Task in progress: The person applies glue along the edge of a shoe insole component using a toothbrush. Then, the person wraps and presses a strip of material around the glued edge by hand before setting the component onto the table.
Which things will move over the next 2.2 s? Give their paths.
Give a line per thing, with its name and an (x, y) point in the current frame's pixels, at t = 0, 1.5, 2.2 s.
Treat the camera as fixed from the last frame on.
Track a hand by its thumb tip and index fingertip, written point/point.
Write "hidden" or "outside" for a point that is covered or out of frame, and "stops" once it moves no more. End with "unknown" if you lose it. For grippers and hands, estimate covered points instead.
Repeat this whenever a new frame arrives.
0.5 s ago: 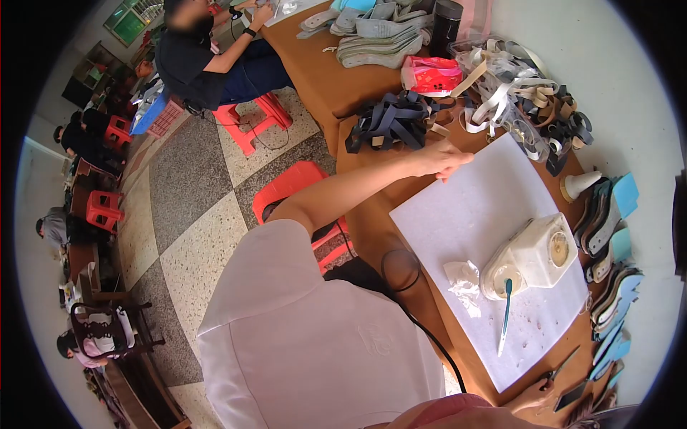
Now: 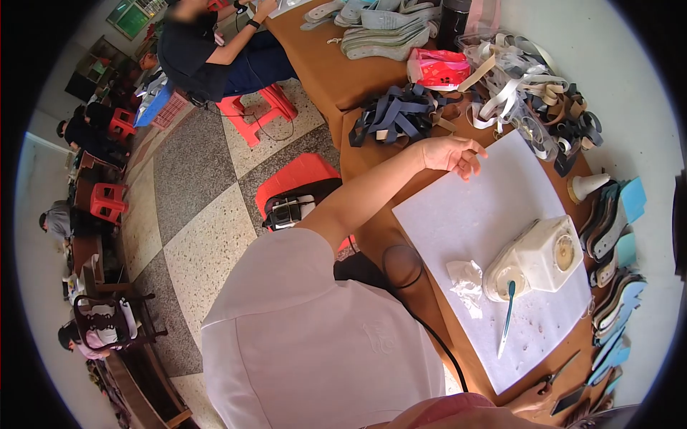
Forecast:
left hand: (471, 139)/(484, 159) (296, 187)/(301, 191) (308, 251)/(305, 251)

